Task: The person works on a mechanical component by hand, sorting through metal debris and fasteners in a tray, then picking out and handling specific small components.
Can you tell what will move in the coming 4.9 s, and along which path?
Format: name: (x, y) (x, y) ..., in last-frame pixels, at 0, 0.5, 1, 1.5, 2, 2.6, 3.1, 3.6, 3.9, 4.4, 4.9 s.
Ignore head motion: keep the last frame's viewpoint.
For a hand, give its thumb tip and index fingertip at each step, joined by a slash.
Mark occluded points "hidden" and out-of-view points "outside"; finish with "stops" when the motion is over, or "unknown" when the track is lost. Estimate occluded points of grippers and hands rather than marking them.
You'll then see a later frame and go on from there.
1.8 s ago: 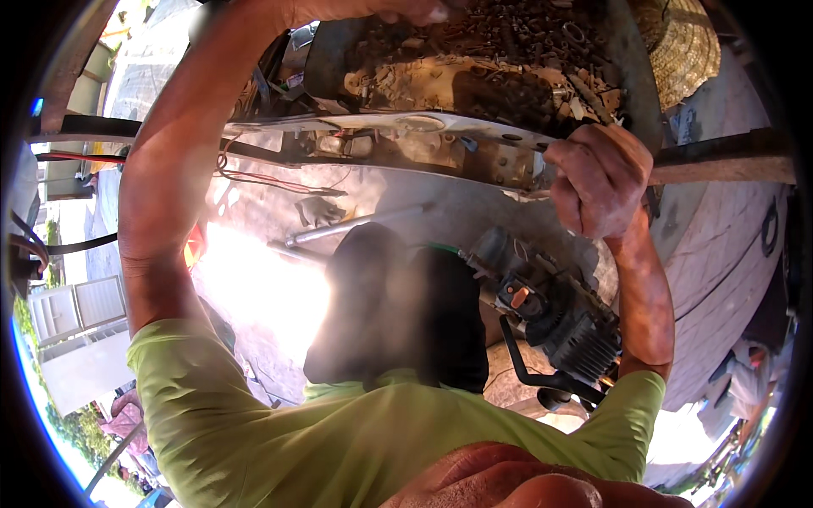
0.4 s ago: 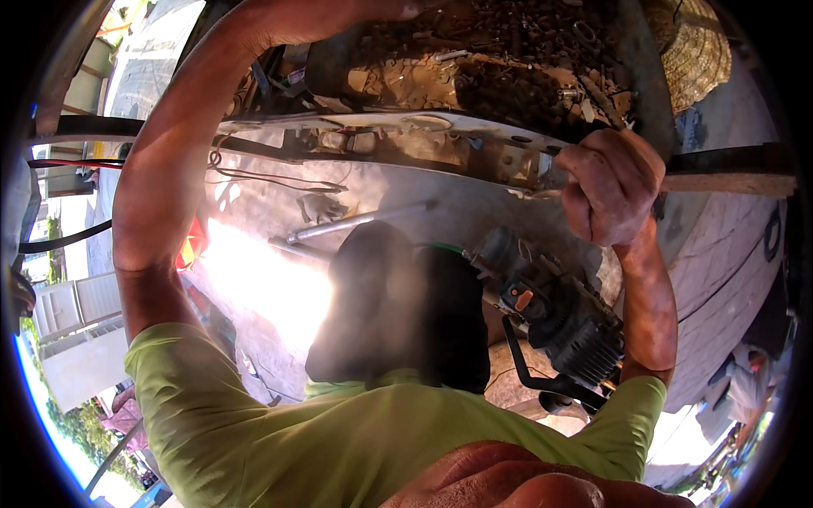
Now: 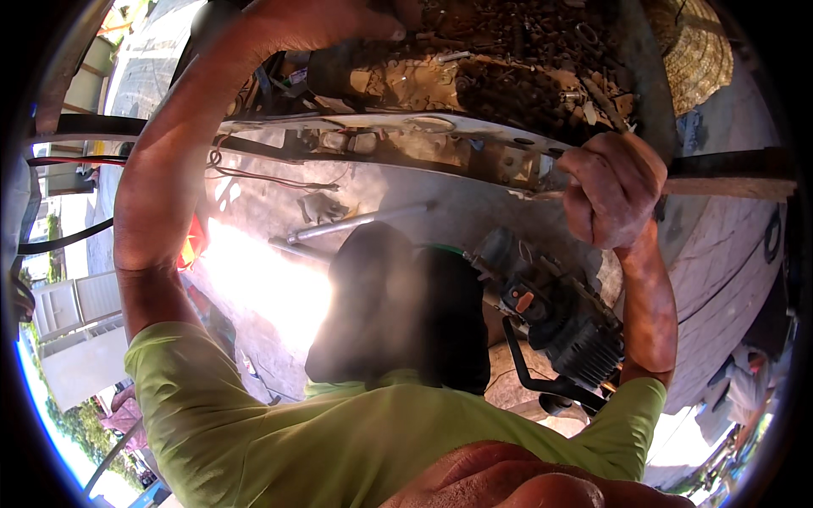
left hand: (403, 31)/(415, 22) (405, 68)/(422, 59) (392, 39)/(387, 31) (417, 16)/(424, 13) (408, 23)/(438, 8) outside outside outside outside outside outside

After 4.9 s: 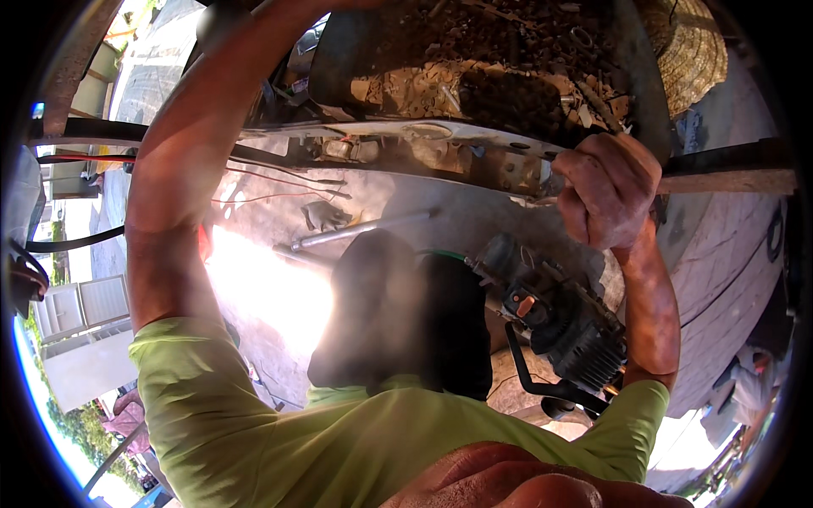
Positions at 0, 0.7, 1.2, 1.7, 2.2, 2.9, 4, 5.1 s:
left hand: outside (379, 11)/(372, 6) (368, 25)/(367, 21) (397, 30)/(402, 18) (373, 62)/(370, 37) (395, 39)/(389, 8) (378, 15)/outside (422, 4)/outside

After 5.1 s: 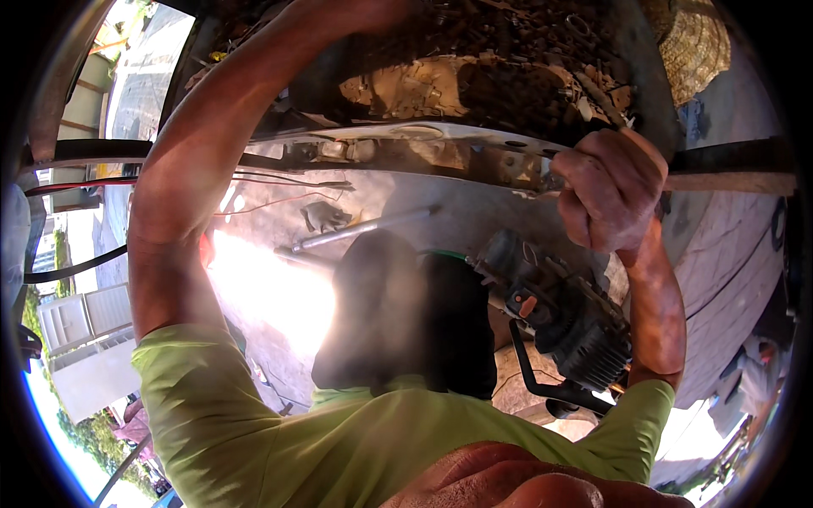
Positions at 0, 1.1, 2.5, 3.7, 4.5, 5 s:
pile of rusty fasteners and metal debris: (508, 36) (539, 42) (512, 29) (512, 29) (512, 29) (525, 34)
left hand: outside (449, 77)/(471, 57) (457, 80)/(458, 51) (396, 111)/(416, 111) (405, 52)/(410, 41) (474, 98)/(487, 84)
right hand: (566, 188)/(566, 159) (563, 179)/(568, 164) (633, 114)/(597, 89) (463, 406)/(467, 409) (479, 401)/(501, 394) (485, 392)/(505, 384)

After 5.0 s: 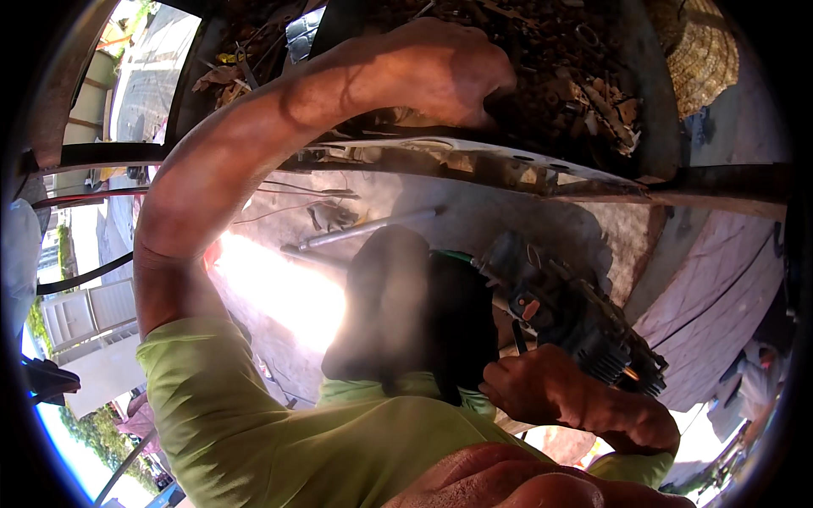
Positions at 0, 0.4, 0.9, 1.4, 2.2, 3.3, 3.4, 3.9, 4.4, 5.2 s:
pile of rusty fasteners and metal debris: (533, 44) (513, 49) (513, 49) (500, 38) (500, 38) (500, 38) (500, 38) (500, 38) (508, 46) (515, 49)
small metal bolt: hidden hidden hidden (387, 50) (357, 68) hidden hidden hidden hidden hidden
left hand: (482, 107)/(494, 93) (404, 87)/(418, 76) (395, 94)/(411, 78) (351, 69)/(389, 39) (332, 88)/(359, 33) (506, 371)/(535, 358) (487, 353)/(518, 333) (433, 113)/(405, 123) (385, 1)/(394, 4) (434, 25)/(446, 18)
right hand: (487, 393)/(507, 385) (489, 393)/(507, 385) (489, 387)/(508, 380) (488, 384)/(505, 378) (490, 376)/(507, 373) (503, 368)/(504, 349) (490, 382)/(498, 368) (476, 391)/(502, 389) stops

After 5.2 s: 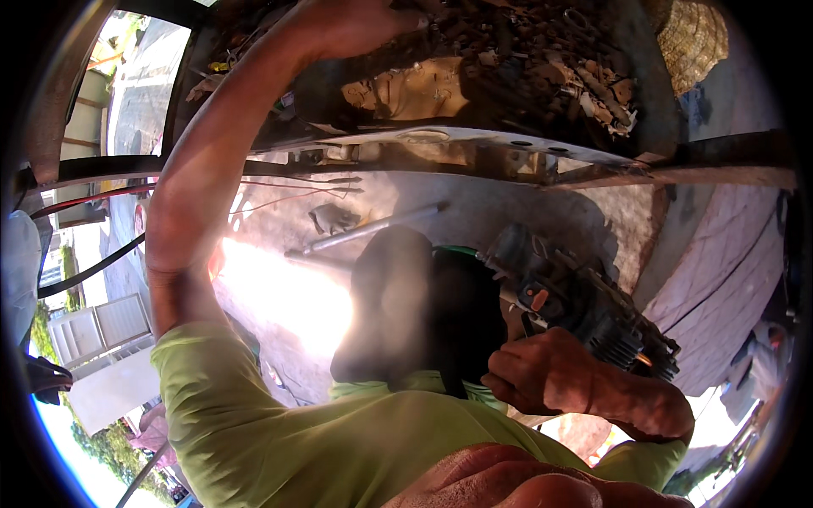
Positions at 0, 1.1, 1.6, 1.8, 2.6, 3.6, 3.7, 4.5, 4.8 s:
left hand: (425, 19)/(435, 12) outside (401, 56)/(415, 38) (387, 40)/(403, 23) (403, 65)/(420, 43) (394, 29)/(404, 18) (393, 44)/(400, 37) (400, 62)/(402, 54) (412, 54)/(410, 44)

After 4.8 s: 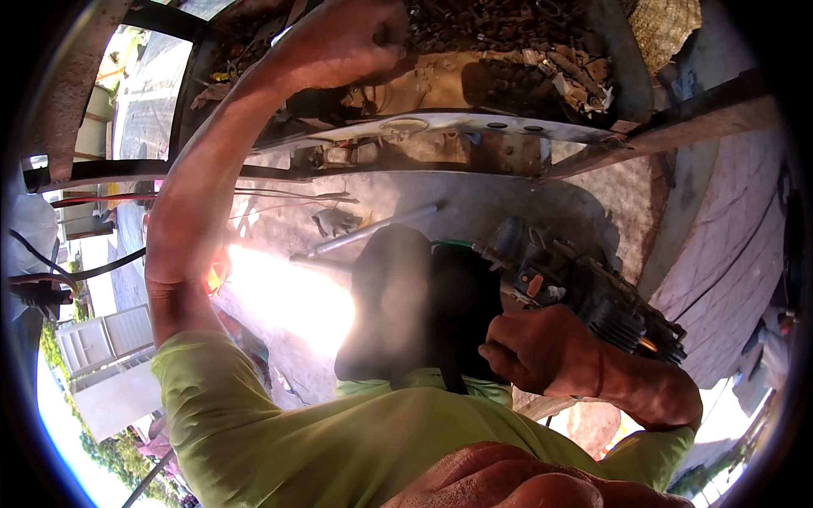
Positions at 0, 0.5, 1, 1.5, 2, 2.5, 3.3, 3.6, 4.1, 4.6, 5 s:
left hand: (398, 53)/(396, 45) (513, 350)/(513, 337) (386, 63)/(391, 51) (387, 75)/(379, 63) (396, 58)/(396, 49) (400, 43)/(405, 35) (407, 61)/(420, 52) (403, 46)/(408, 34) (499, 340)/(518, 328) (370, 68)/(384, 51) (370, 65)/(383, 60)
right hand: (487, 358)/(504, 350) (518, 325)/(503, 302) (498, 330)/(498, 351) (493, 338)/(505, 349) (496, 344)/(502, 348) (493, 345)/(509, 352) (495, 347)/(506, 349) (495, 347)/(504, 346) (513, 305)/(504, 304) (505, 323)/(500, 346) (507, 326)/(503, 345)

